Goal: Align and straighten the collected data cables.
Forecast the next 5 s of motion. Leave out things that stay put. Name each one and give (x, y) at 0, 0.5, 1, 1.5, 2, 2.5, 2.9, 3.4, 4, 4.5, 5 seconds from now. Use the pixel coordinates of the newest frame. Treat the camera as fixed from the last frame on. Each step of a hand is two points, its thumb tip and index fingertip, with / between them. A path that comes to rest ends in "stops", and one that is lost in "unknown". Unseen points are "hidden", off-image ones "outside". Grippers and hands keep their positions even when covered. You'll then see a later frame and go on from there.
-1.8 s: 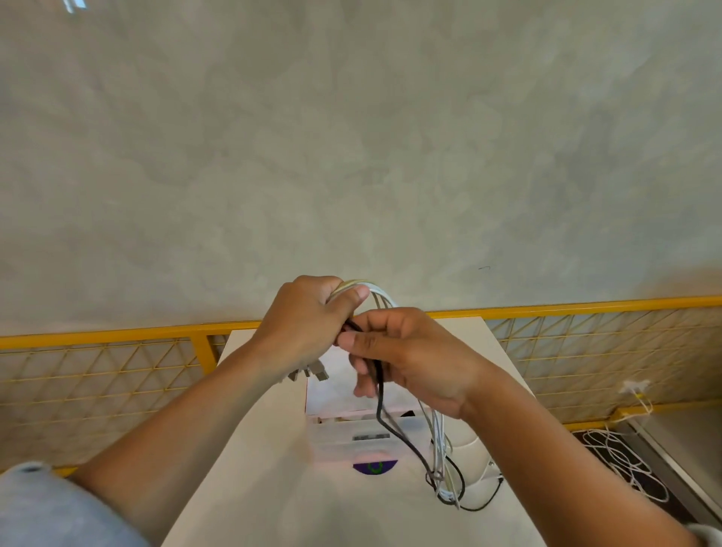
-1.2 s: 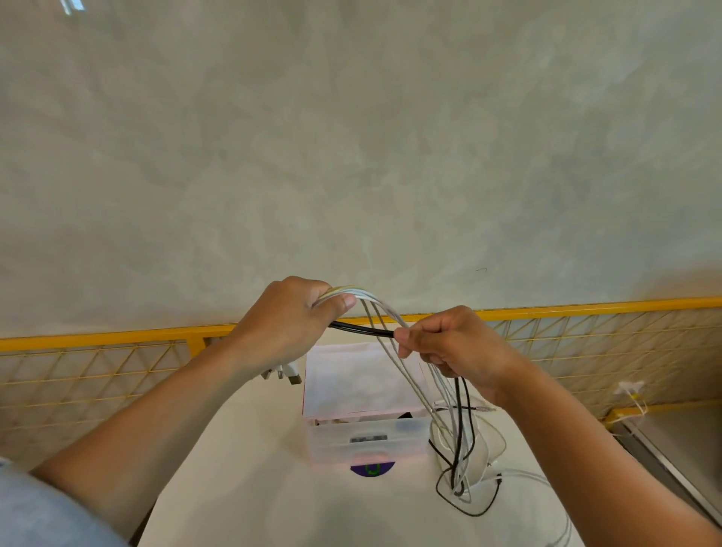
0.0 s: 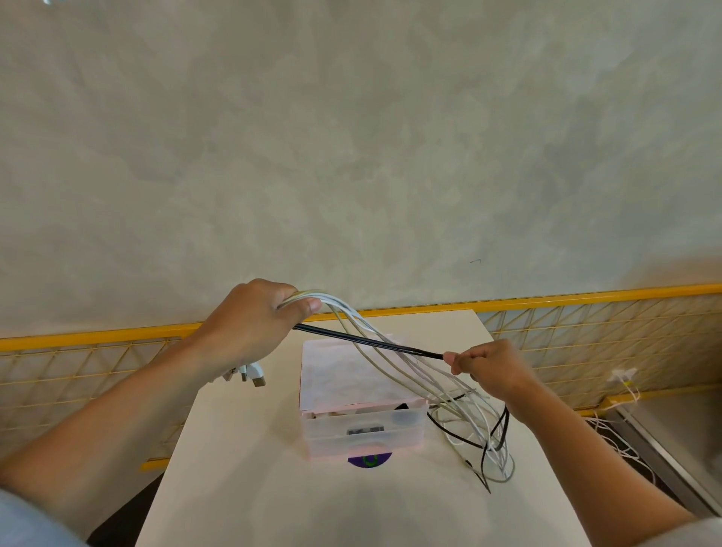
bundle of black and white data cables: (402, 359) (394, 367) (393, 375) (411, 364) (401, 367) (385, 376) (390, 374) (391, 387) (383, 376) (371, 365) (376, 361)
left hand: (315, 292)/(283, 322) (320, 291)/(296, 326) (356, 302)/(356, 346) (353, 327)/(334, 363) (346, 351)/(351, 380) (325, 358)/(328, 383) (306, 360)/(309, 384) (286, 384)/(290, 406) (379, 355)/(374, 396) (372, 348)/(348, 385) (353, 347)/(325, 380)
right hand: (442, 356)/(450, 371) (442, 378)/(450, 397) (348, 306)/(334, 350) (350, 332)/(364, 376) (363, 347)/(372, 383) (379, 362)/(388, 382) (408, 364)/(410, 385) (410, 376)/(414, 385) (383, 363)/(384, 372) (372, 357)/(393, 368) (397, 356)/(408, 369)

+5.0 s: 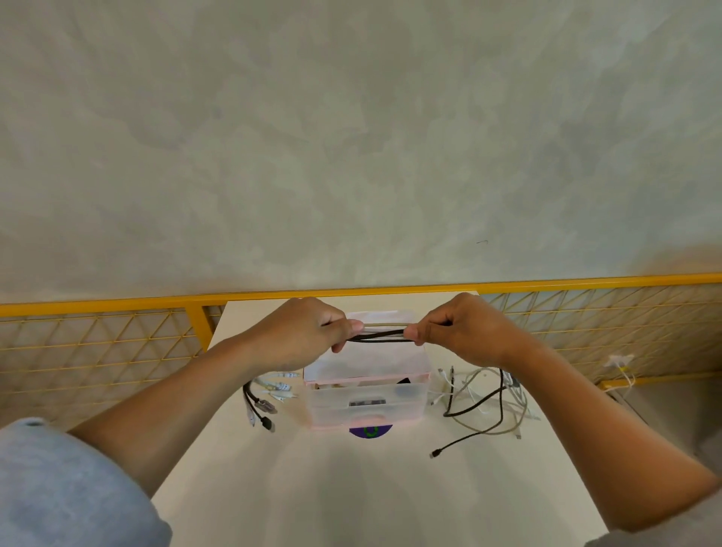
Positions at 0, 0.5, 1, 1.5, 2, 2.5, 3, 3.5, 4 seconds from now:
bundle of black and white data cables: (384, 333) (376, 330) (378, 311) (404, 327) (401, 326) (377, 314) (359, 309) (354, 315) (357, 323)
left hand: (361, 318)/(333, 350) (358, 317)/(332, 355) (375, 280)/(367, 322) (412, 310)/(403, 316) (405, 320)/(401, 318) (380, 297)/(379, 304) (351, 285)/(345, 305) (323, 281)/(313, 300) (318, 287)/(309, 308)
right hand: (406, 329)/(415, 342) (391, 322)/(410, 338) (385, 295)/(392, 314) (412, 322)/(410, 326) (408, 332)/(406, 330) (388, 310)/(384, 316) (394, 289)/(394, 309) (408, 305)/(427, 336) (426, 302)/(438, 332)

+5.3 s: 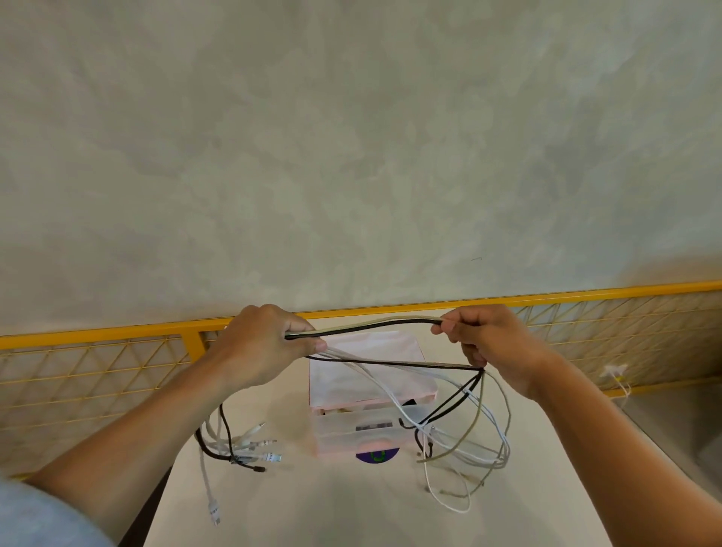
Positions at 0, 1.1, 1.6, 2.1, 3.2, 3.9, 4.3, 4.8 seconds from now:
bundle of black and white data cables: (361, 352) (360, 332) (361, 336) (368, 337) (369, 346) (356, 334) stops
left hand: (326, 335)/(322, 342) (353, 320)/(339, 343) (368, 350)/(360, 351) (345, 357)/(349, 352) (339, 368)/(340, 378) (353, 331)/(340, 354) (360, 334)/(352, 353) (367, 336)/(352, 360)
right hand: (445, 327)/(434, 333) (374, 347)/(367, 350) (377, 335)/(386, 349) (412, 331)/(421, 355) (423, 340)/(419, 352) (375, 341)/(363, 344) (362, 356)/(361, 370) (375, 337)/(383, 352)

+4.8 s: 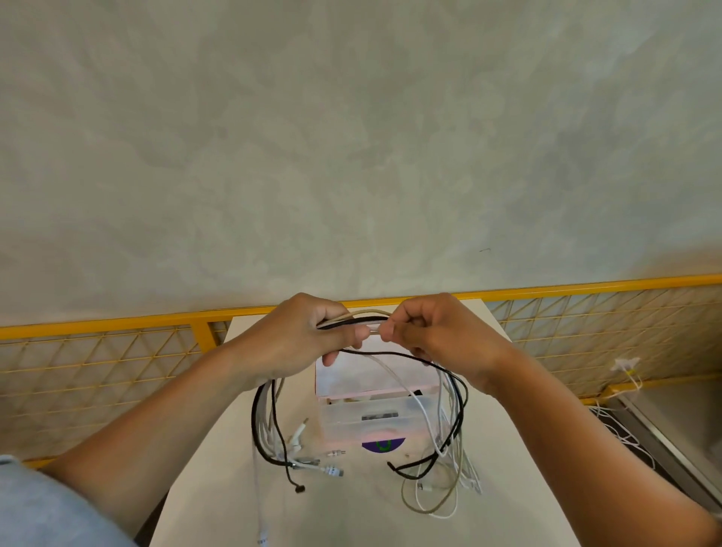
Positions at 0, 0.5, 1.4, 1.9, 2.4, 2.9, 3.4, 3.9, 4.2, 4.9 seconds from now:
bundle of black and white data cables: (367, 324) (369, 325) (374, 326) (377, 329) (365, 313) (369, 315) (371, 324) (376, 335) (369, 328) (377, 356)
left hand: (372, 325)/(357, 349) (352, 322)/(332, 348) (364, 336)/(329, 356) (365, 335)/(323, 359) (361, 304)/(334, 343) (351, 310)/(314, 338) (341, 317)/(302, 342) (343, 311)/(305, 352) (341, 304)/(327, 356) (331, 345)/(320, 371)
right hand: (380, 327)/(388, 342) (414, 336)/(429, 350) (418, 345)/(408, 340) (412, 327)/(407, 348) (361, 328)/(360, 349) (403, 332)/(410, 357) (437, 338)/(442, 359) (421, 358)/(425, 354) (419, 375)/(418, 378) (437, 354)/(439, 377)

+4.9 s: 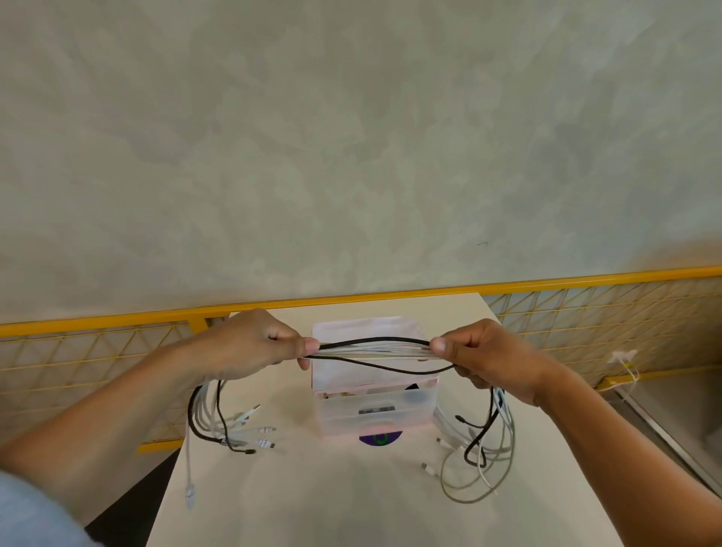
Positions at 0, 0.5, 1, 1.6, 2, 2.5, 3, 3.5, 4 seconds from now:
bundle of black and white data cables: (370, 350) (369, 350) (362, 351) (353, 331) (353, 366) (345, 441) (379, 426) (379, 417) (391, 409)
left hand: (322, 339)/(314, 366) (316, 344)/(302, 376) (321, 349)/(320, 364) (297, 328)/(304, 315) (297, 375)/(303, 367) (318, 473)/(315, 463) (377, 410)/(362, 453) (370, 400)/(348, 439) (380, 394)/(374, 427)
right hand: (430, 348)/(433, 371) (433, 329)/(439, 367) (407, 345)/(435, 369) (402, 335)/(393, 338) (399, 368)/(391, 366) (386, 426)/(378, 435) (378, 428)/(378, 435) (380, 417)/(418, 434) (402, 417)/(391, 406)

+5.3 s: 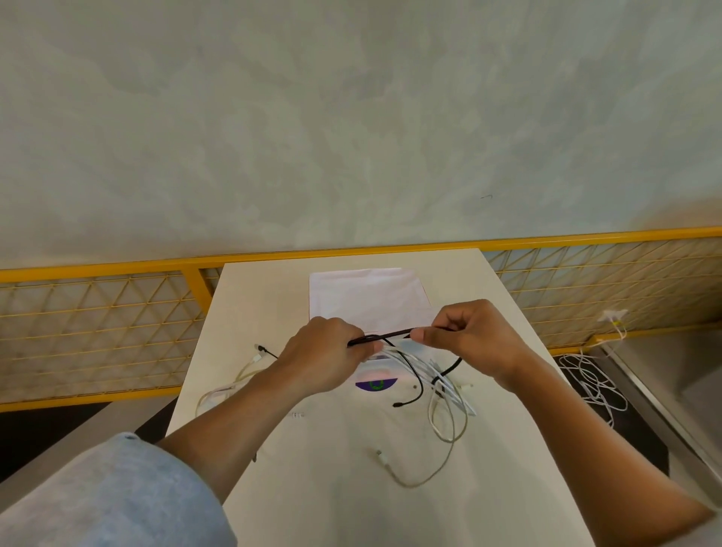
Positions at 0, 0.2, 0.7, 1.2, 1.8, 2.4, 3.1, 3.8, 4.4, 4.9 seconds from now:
bundle of black and white data cables: (375, 342) (374, 338) (367, 336) (363, 334) (369, 334) (364, 333) (372, 333) (369, 332) (360, 333) (362, 328)
left hand: (377, 335)/(352, 364) (372, 327)/(352, 355) (363, 327)/(342, 353) (358, 323)/(346, 352) (368, 322)/(363, 345) (360, 321)/(353, 342) (378, 334)/(383, 333) (371, 328)/(373, 333) (356, 334)/(351, 344) (360, 323)/(355, 335)
right hand: (414, 334)/(434, 345) (442, 310)/(448, 320) (454, 298)/(460, 312) (458, 280)/(455, 283) (473, 328)/(464, 331) (495, 350)/(479, 349) (396, 329)/(388, 323) (388, 338)/(383, 338) (399, 290)/(391, 288) (403, 324)/(408, 328)

